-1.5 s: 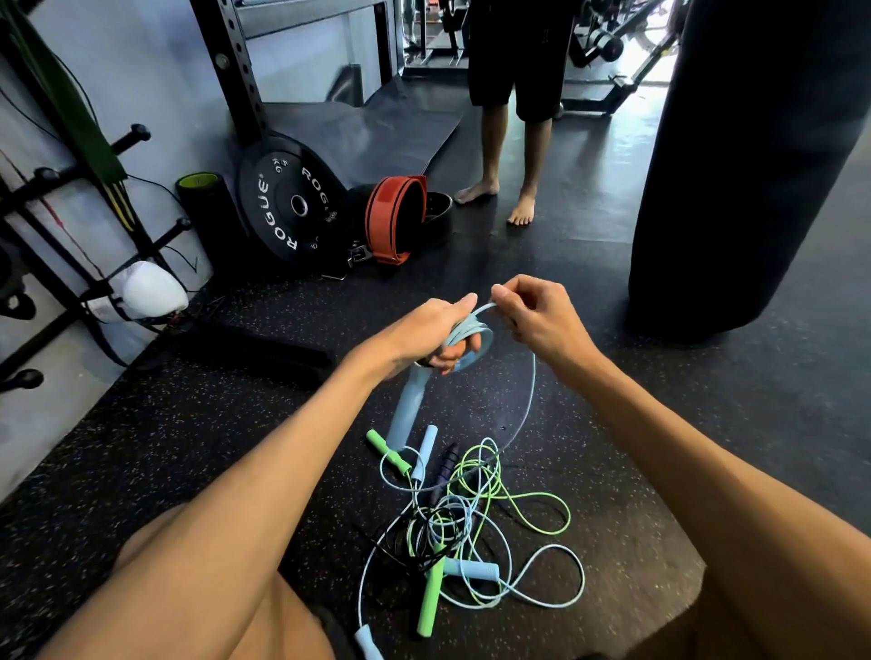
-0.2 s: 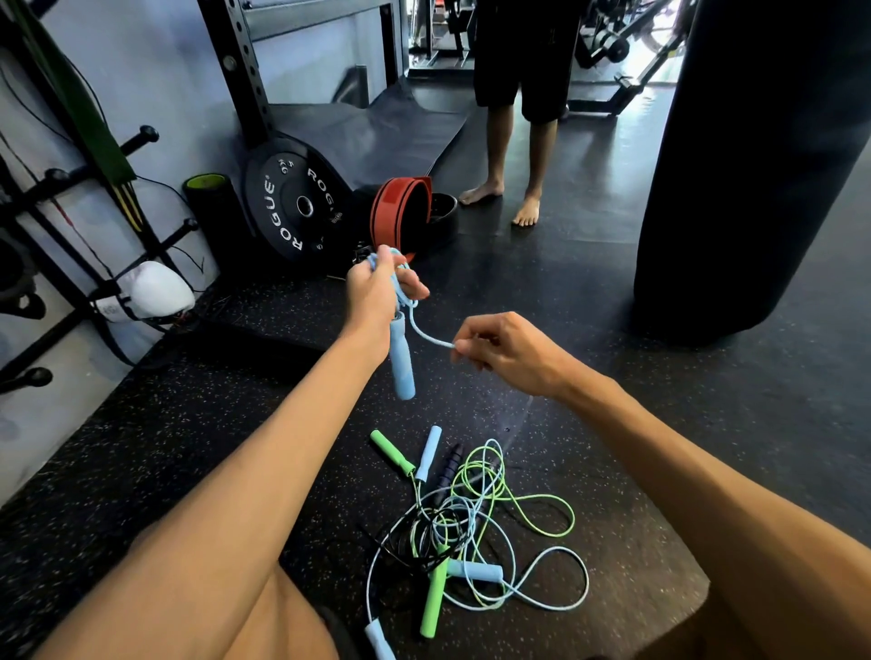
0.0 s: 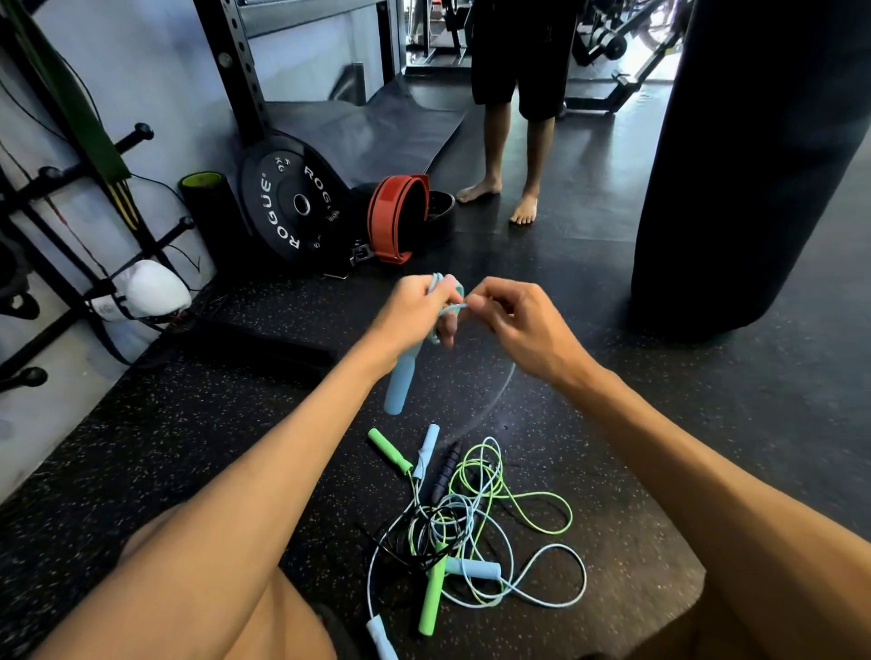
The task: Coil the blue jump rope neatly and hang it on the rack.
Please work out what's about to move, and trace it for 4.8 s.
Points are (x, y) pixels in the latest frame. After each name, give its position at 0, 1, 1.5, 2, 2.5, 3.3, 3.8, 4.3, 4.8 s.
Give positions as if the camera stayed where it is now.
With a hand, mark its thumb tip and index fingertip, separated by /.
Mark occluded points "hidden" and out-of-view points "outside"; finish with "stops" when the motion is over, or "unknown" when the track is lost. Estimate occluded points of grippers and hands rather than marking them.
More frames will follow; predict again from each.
light blue jump rope: (438, 306) (449, 300) (423, 292) (420, 258) (441, 300) (449, 290) (401, 273) (369, 243) (455, 333)
left hand: (451, 281)/(458, 311) (428, 263)/(447, 269) (414, 261)/(430, 272) (435, 264)/(430, 279) (449, 302)/(444, 322) (425, 243)/(438, 269) (383, 234)/(406, 251) (372, 230)/(387, 251) (464, 294)/(464, 334)
right hand: (472, 297)/(469, 317) (482, 347)/(488, 367) (463, 354)/(469, 369) (469, 398)/(480, 402) (498, 291)/(488, 317) (476, 378)/(474, 400) (471, 352)/(477, 370) (484, 358)/(492, 365) (501, 291)/(496, 314)

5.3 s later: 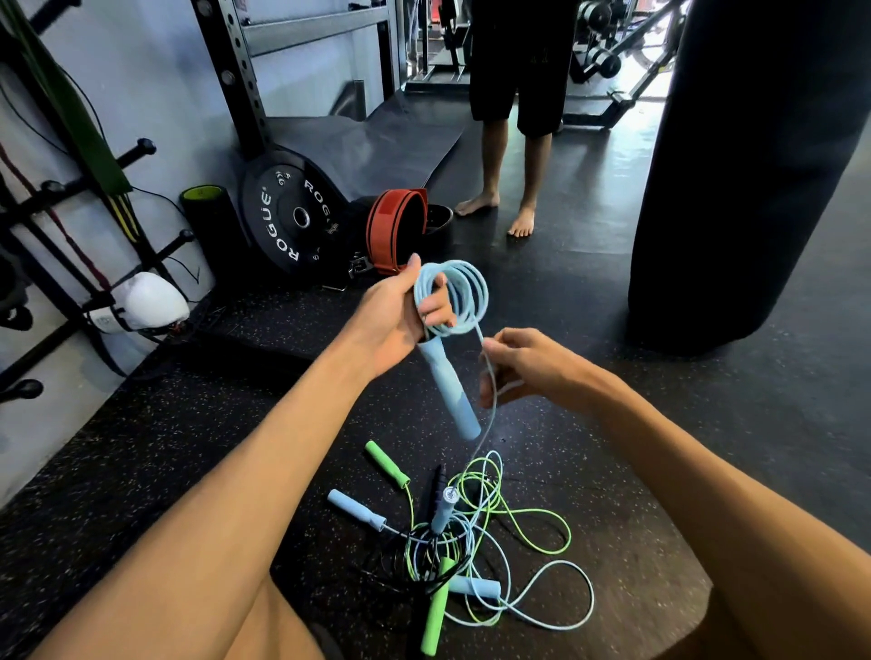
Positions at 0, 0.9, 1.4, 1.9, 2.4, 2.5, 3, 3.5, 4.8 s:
light blue jump rope: (452, 302) (432, 323) (461, 339) (422, 298) (455, 308) (460, 314) (463, 333) (342, 337) (37, 402)
left hand: (423, 259)/(448, 287) (443, 319)/(436, 347) (461, 287)/(455, 326) (398, 252)/(425, 271) (487, 326)/(469, 333) (493, 337)/(479, 341) (478, 351)/(470, 357) (309, 320)/(315, 328) (37, 426)/(32, 431)
right hand: (484, 341)/(484, 360) (480, 350)/(477, 362) (485, 319)/(490, 339) (463, 360)/(466, 374) (491, 287)/(478, 348) (484, 298)/(483, 355) (474, 321)/(476, 368) (361, 313)/(366, 341) (78, 390)/(67, 400)

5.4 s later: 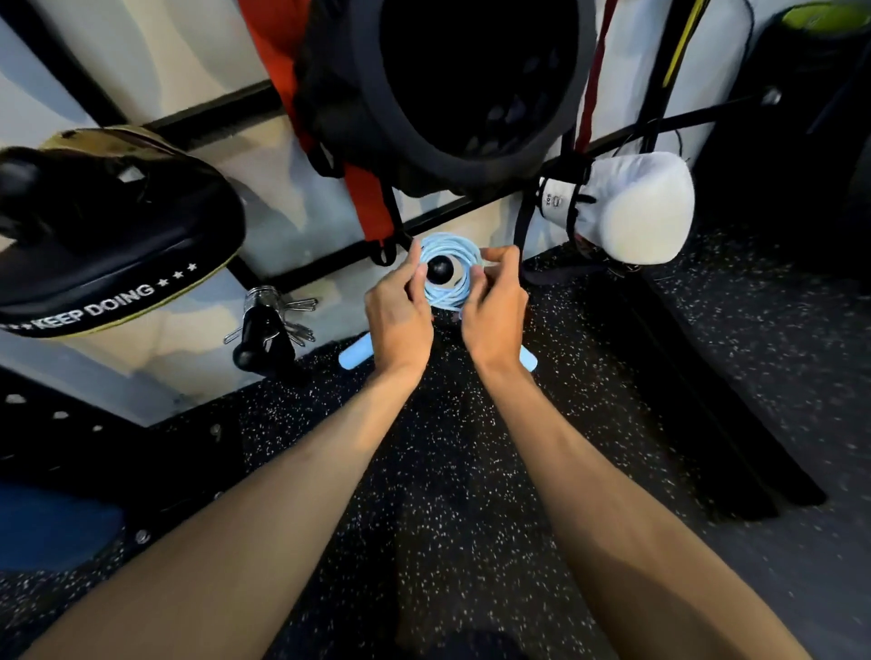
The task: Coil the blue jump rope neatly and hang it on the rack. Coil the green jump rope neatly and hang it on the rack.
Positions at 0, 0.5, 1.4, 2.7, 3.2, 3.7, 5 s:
light blue jump rope: (446, 275) (414, 258) (434, 291) stops
left hand: (418, 264)/(410, 245) (373, 261)/(385, 229) (455, 395)/(449, 400) outside outside outside unknown
right hand: (480, 265)/(481, 262) (441, 286)/(435, 267) (521, 416)/(510, 426) outside outside outside unknown

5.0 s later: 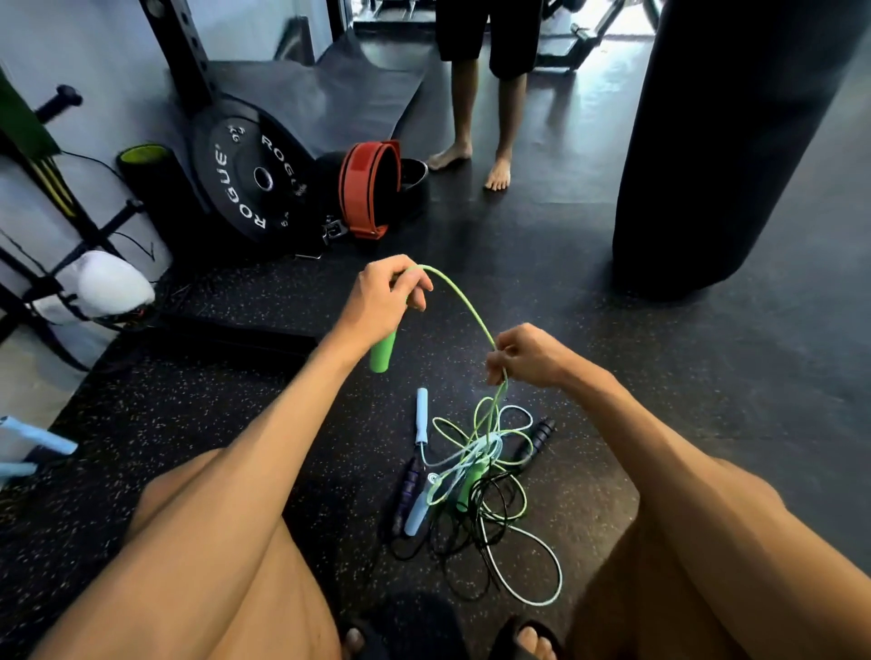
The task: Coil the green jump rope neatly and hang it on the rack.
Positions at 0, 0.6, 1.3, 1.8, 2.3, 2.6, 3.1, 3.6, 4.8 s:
green jump rope: (487, 354) (533, 352) (493, 354) (444, 347) (456, 360) (459, 362) (438, 340) (438, 330) (416, 332)
left hand: (413, 269)/(422, 287) (434, 279)/(452, 286) (421, 268)/(426, 289) (382, 252)/(409, 251) (441, 298)/(456, 312) (452, 311)/(461, 343) (421, 273)/(419, 295) (390, 267)/(387, 287) (247, 328)/(258, 318)
right hand: (492, 355)/(497, 372) (524, 247)/(513, 257) (497, 303)/(507, 319) (465, 362)/(474, 365) (462, 319)/(460, 329) (466, 307)/(473, 312) (477, 373)/(478, 346) (492, 309)/(488, 318) (627, 338)/(622, 343)

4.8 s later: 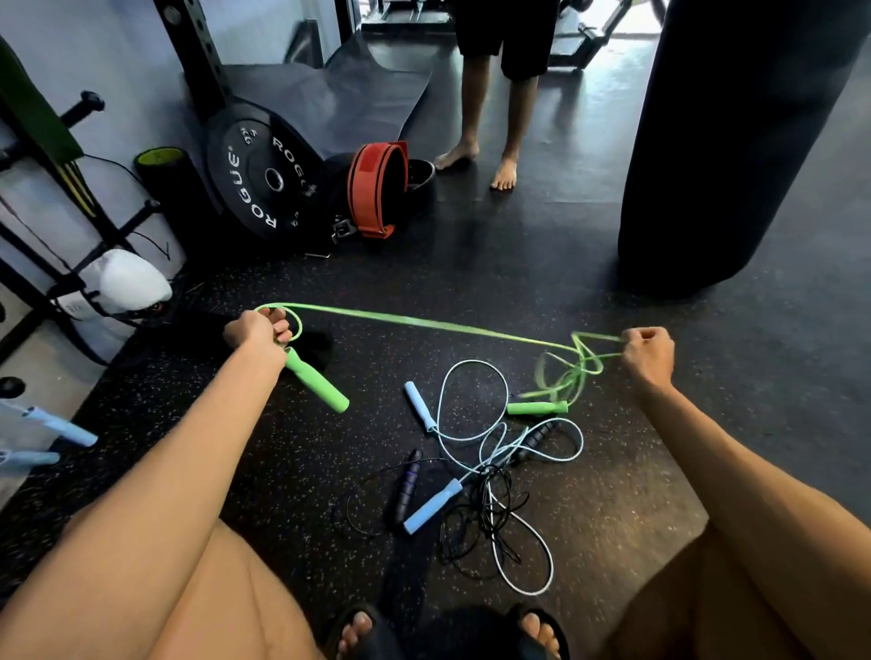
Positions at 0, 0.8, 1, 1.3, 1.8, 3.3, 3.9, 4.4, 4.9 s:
green jump rope: (422, 327) (386, 355) (391, 330) (435, 343) (407, 329) (415, 307) (481, 319) (461, 299) (409, 274)
left hand: (261, 323)/(272, 313) (302, 310)/(315, 315) (368, 300)/(377, 317) (430, 310)/(437, 335) (390, 277)/(407, 287) (401, 235)/(423, 252) (479, 268)/(482, 305) (449, 257)/(474, 264) (410, 238)/(424, 251)
right hand: (628, 334)/(623, 339) (593, 373)/(603, 369) (549, 354)/(557, 349) (472, 349)/(469, 319) (444, 382)/(447, 378) (476, 355)/(483, 365) (493, 266)/(511, 274) (473, 329)/(486, 323) (426, 330)/(439, 339)

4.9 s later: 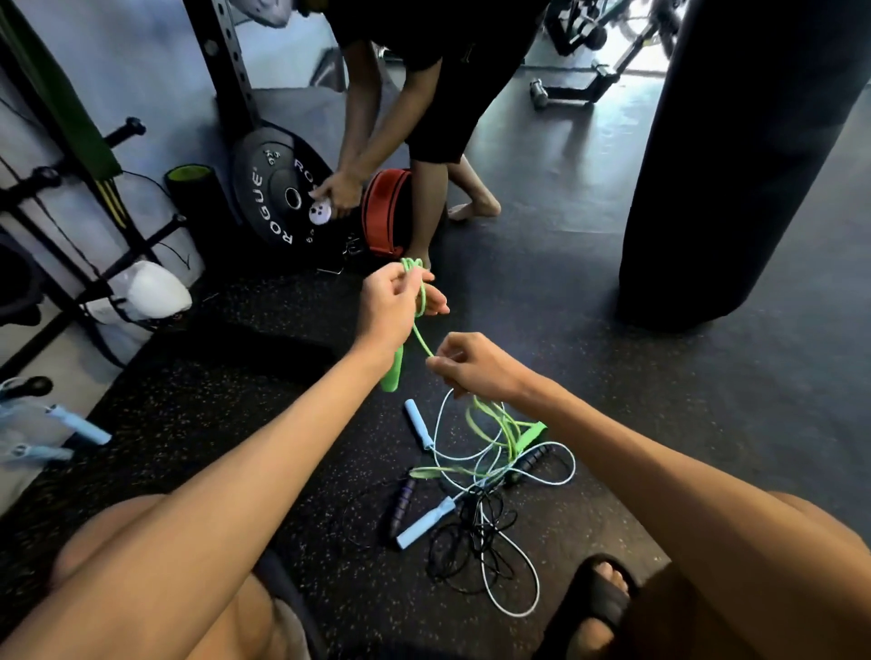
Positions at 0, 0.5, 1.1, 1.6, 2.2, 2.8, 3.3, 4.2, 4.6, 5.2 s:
green jump rope: (415, 306) (442, 381) (466, 325) (417, 339) (447, 399) (423, 333) (420, 332) (400, 408) (360, 388) (360, 354)
left hand: (418, 274)/(430, 286) (446, 353)/(450, 377) (453, 284)/(469, 303) (414, 298)/(425, 314) (465, 350)/(447, 395) (398, 300)/(422, 313) (429, 309)/(433, 333) (441, 375)/(398, 396) (369, 349)/(355, 368) (355, 317)/(348, 341)
right hand: (428, 357)/(439, 366) (451, 329)/(458, 340) (494, 337)/(487, 367) (454, 410)/(460, 412) (467, 363)/(503, 369) (471, 383)/(476, 393) (439, 401)/(443, 408) (496, 352)/(509, 375) (567, 347)/(583, 353) (557, 387)/(562, 386)

